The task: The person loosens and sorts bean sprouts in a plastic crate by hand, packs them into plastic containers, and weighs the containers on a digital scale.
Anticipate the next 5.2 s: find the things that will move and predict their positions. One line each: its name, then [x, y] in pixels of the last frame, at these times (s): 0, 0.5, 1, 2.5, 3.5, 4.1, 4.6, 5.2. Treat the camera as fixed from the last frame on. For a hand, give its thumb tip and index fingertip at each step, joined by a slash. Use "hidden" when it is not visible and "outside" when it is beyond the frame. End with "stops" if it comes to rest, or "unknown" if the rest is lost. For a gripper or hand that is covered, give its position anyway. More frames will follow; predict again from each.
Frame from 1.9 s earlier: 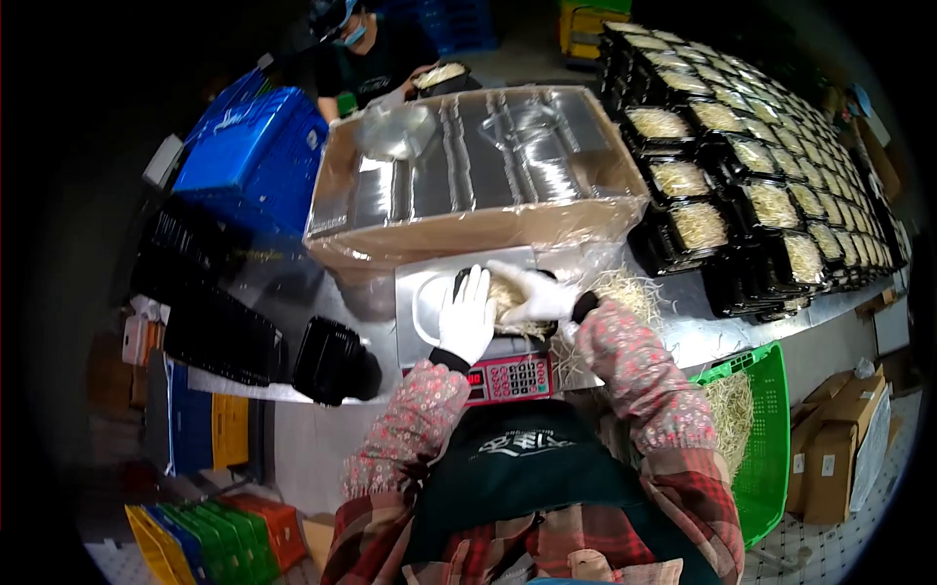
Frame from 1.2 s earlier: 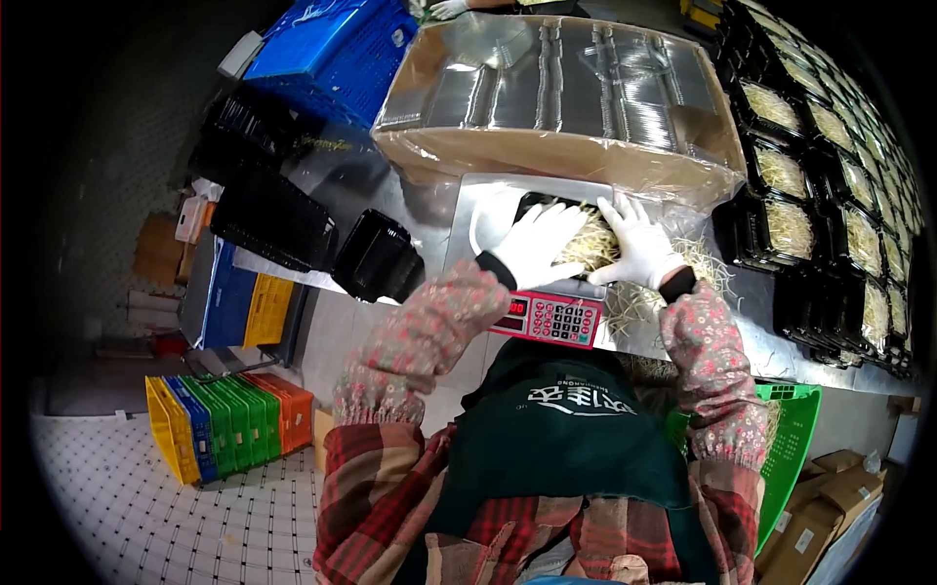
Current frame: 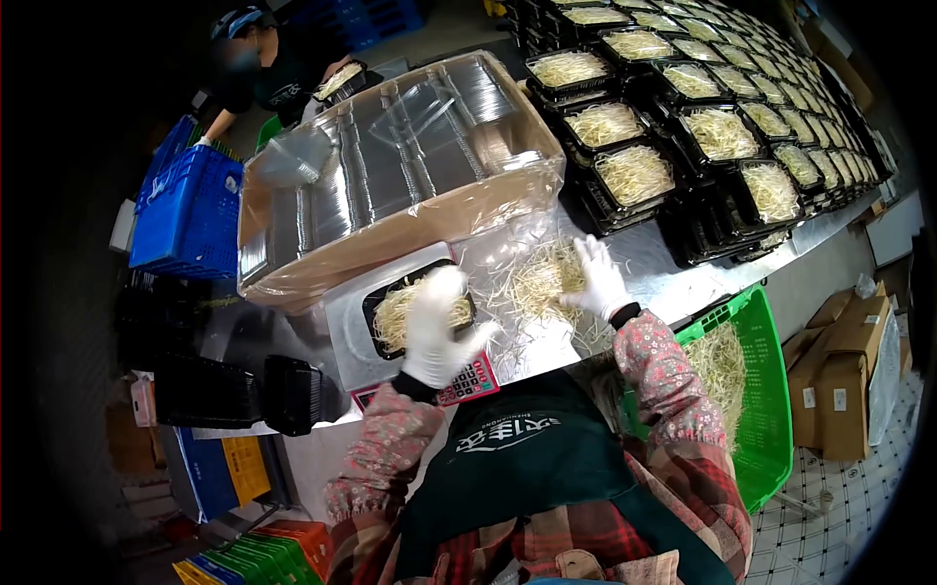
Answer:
small bunch of bean sprouts: [545, 282] [555, 276] [540, 279] [440, 297] [432, 301] stops
left hand: [492, 329]/[465, 274] [533, 298]/[527, 281] [529, 309]/[524, 284] [408, 318]/[397, 292] [401, 322]/[394, 294] [422, 314]/[414, 284] [389, 364]/[353, 305] [437, 324]/[424, 288]
right hand: [560, 299]/[569, 240] [578, 283]/[570, 267] [562, 283]/[558, 246] [468, 281]/[466, 274] [434, 303]/[430, 289] [457, 309]/[461, 284] [544, 268]/[553, 259] [412, 322]/[418, 272]

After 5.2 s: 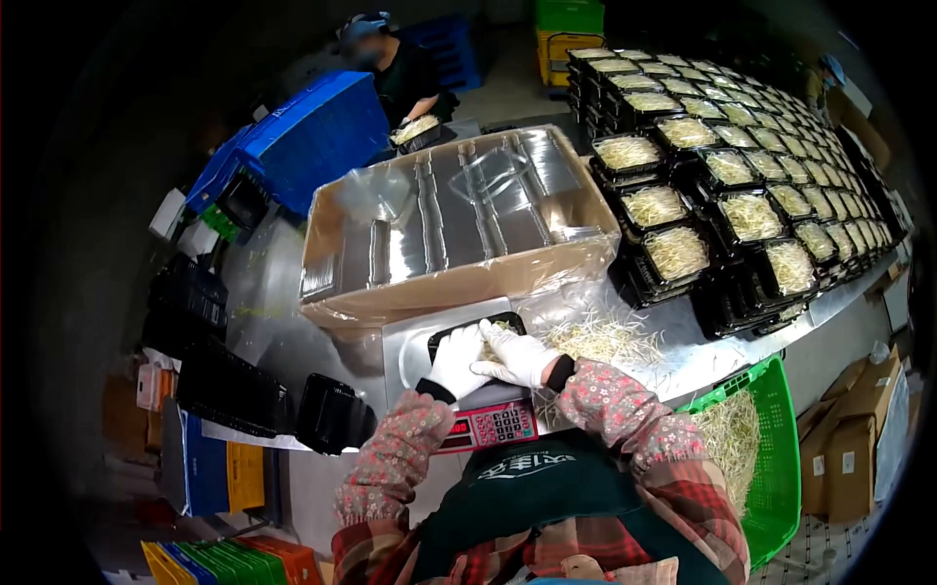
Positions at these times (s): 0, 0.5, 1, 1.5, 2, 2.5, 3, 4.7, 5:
black plastic tray: [477, 345] [477, 345] [477, 345] [477, 345] [477, 345] [480, 353] [476, 350] [675, 255] [675, 255]
clear plastic lid: hidden [560, 217] [501, 244] [476, 347] [483, 348] [481, 350] [477, 348] [678, 251] [678, 251]
small bunch of bean sprouts: [488, 348] [488, 348] [488, 348] [488, 348] [488, 348] [480, 353] [477, 351] [675, 254] [675, 254]
left hand: [499, 367]/[490, 334] [499, 346]/[497, 327] [369, 299]/[409, 284] [430, 380]/[418, 350] [435, 341]/[438, 335] [440, 373]/[438, 368] [455, 386]/[466, 391] [347, 385]/[309, 388] [363, 388]/[347, 392]
right hand: [480, 361]/[488, 319] [560, 235]/[566, 230] [540, 247]/[527, 237] [515, 337]/[508, 307] [507, 317]/[510, 313] [523, 346]/[532, 345] [502, 334]/[521, 332] [660, 255]/[667, 248] [631, 336]/[634, 322]

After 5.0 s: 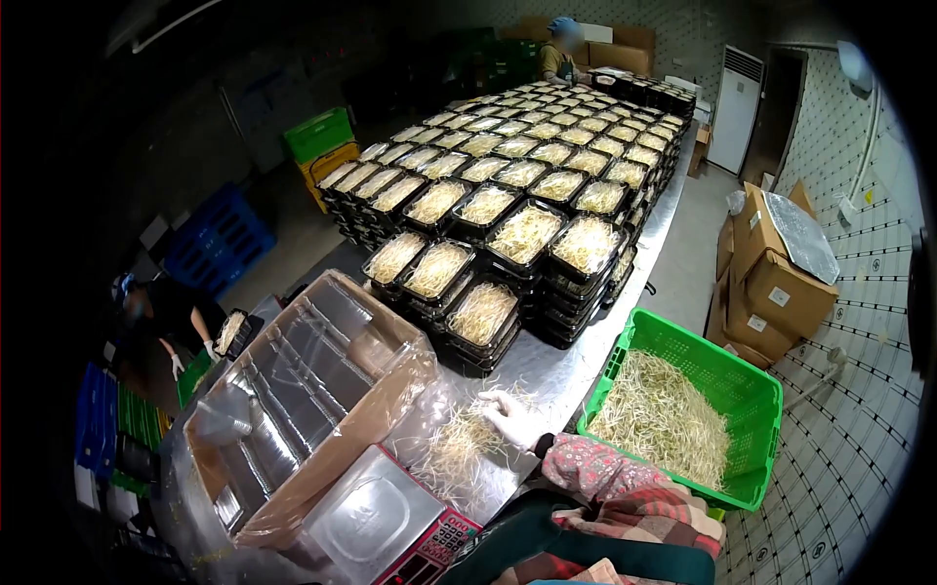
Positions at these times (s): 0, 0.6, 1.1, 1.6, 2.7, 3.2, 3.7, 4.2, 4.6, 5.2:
black plastic tray: hidden [340, 454] [457, 406] stops
left hand: [327, 576]/outside [362, 492]/[357, 483] [482, 428]/[484, 414] [674, 443]/[674, 421] [622, 400]/[612, 391] [628, 410]/[629, 396] [695, 453]/[689, 451] [698, 462]/[680, 477] [696, 453]/[675, 476] [689, 444]/[681, 462]
right hand: [483, 411]/[480, 397] [622, 435]/[641, 418] [624, 432]/[633, 415] [731, 428]/[742, 414] [698, 404]/[694, 387] [652, 409]/[652, 403] [708, 435]/[713, 435] [705, 438]/[707, 448] [707, 436]/[706, 451] [702, 443]/[703, 453]

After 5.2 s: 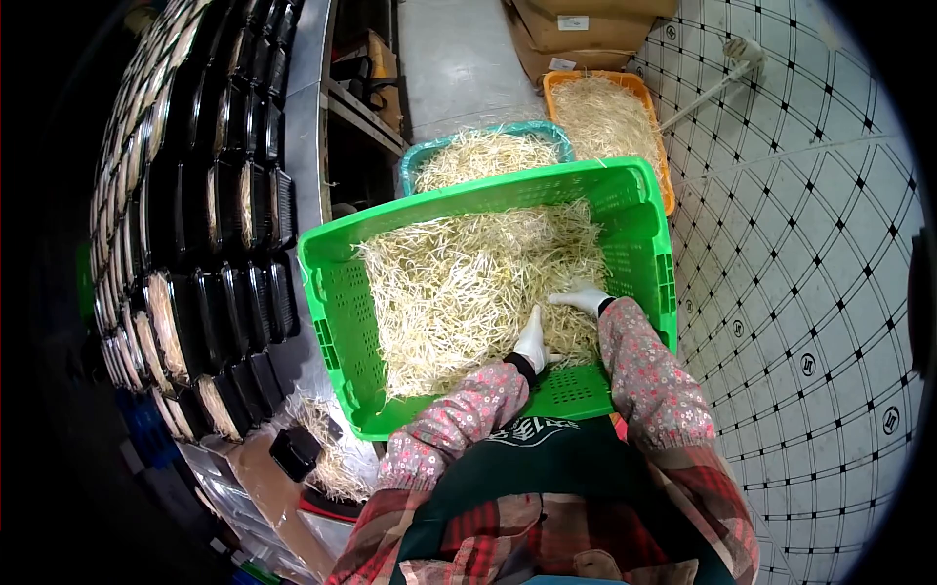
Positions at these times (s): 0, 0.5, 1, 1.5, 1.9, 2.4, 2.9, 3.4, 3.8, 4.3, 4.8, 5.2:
large handful of bean sprouts: hidden hidden hidden hidden hidden hidden hidden [444, 359] [448, 370] [442, 364] [446, 331] [442, 338]
left hand: [533, 302]/[544, 313] [540, 298]/[558, 308] [539, 321]/[548, 331] [411, 354]/[397, 333] [456, 399]/[450, 364] [392, 337]/[383, 311] [411, 348]/[410, 322] [408, 315]/[401, 294] [447, 393]/[428, 341] [440, 389]/[412, 323] [421, 368]/[410, 359] [441, 383]/[440, 331]
right hand: [548, 298]/[573, 279] [559, 317]/[574, 280] [565, 347]/[556, 296] [521, 280]/[558, 228] [555, 259]/[561, 222] [472, 297]/[463, 253] [466, 325]/[461, 311] [446, 300]/[446, 280] [477, 384]/[456, 330] [474, 384]/[442, 316] [472, 311]/[469, 286] [468, 348]/[435, 290]

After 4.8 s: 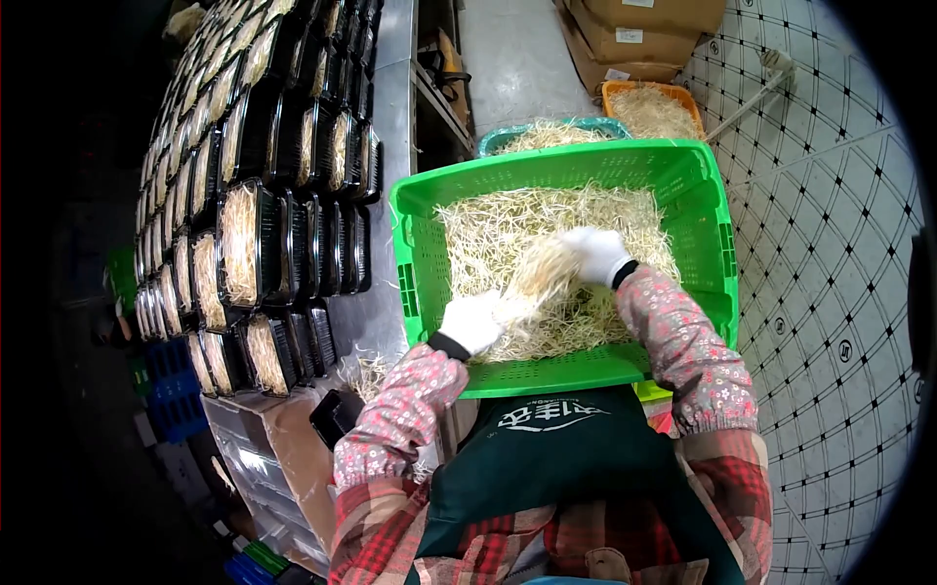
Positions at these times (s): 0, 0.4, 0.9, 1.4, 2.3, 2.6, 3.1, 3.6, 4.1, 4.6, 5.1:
black plastic tray: [338, 418] [338, 418] [338, 418] [338, 418] [335, 421] [345, 409] [338, 392] [333, 463] [354, 527] [363, 537] [363, 537]
large handful of bean sprouts: [536, 281] [531, 289] [544, 281] [518, 295] [508, 284] [503, 313] [515, 319] [412, 369] [351, 560] [363, 548] [358, 540]
left hand: [506, 319]/[494, 311] [526, 334]/[529, 282] [535, 295]/[513, 281] [505, 330]/[477, 285] [307, 427]/[300, 415] [324, 440]/[316, 446] [351, 431]/[352, 436] [327, 503]/[310, 510] [358, 556]/[344, 552] [368, 551]/[347, 550] [368, 547]/[349, 546]
right hand: [560, 265]/[557, 244] [549, 306]/[524, 245] [579, 274]/[578, 266] [552, 289]/[531, 244] [525, 305]/[520, 239] [522, 342]/[512, 270] [534, 336]/[524, 279] [443, 386]/[398, 337] [357, 555]/[341, 556] [379, 551]/[348, 546] [343, 529]/[343, 522]

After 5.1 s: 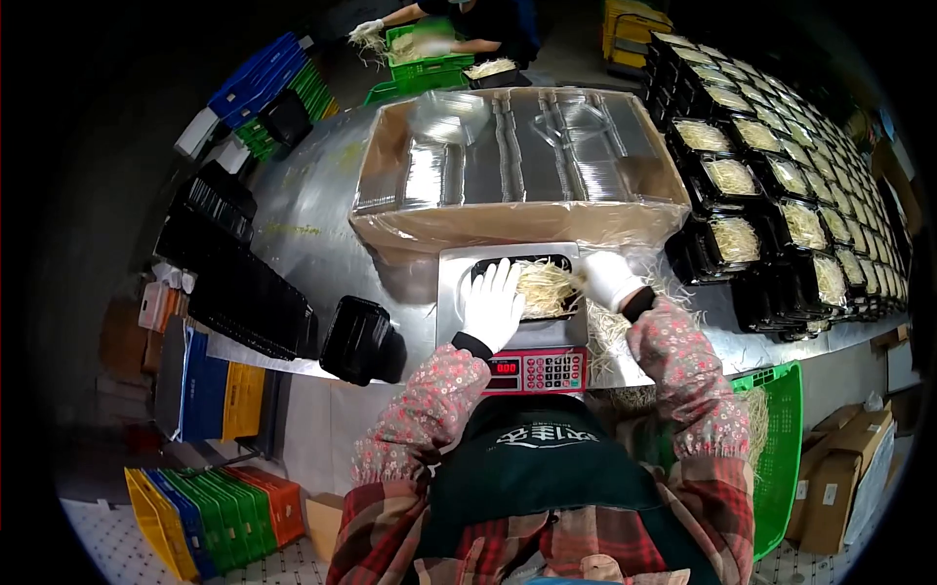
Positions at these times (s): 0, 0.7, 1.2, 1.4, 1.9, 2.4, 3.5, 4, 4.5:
clear plastic lid: hidden hidden hidden hidden hidden [639, 180] [543, 260] [521, 287] [521, 289]
left hand: [520, 298]/[514, 266] [520, 286]/[509, 250] [532, 304]/[508, 252] [527, 312]/[472, 248] [535, 301]/[529, 275] [534, 297]/[529, 265] [505, 281]/[498, 270] [480, 268]/[476, 262] [482, 280]/[476, 276]
right hand: [575, 278]/[580, 279] [581, 295]/[584, 246] [584, 249]/[585, 244] [541, 277]/[538, 269] [515, 286]/[531, 257] [638, 194]/[643, 188] [590, 241]/[585, 209] [555, 255]/[555, 249] [561, 263]/[566, 267]

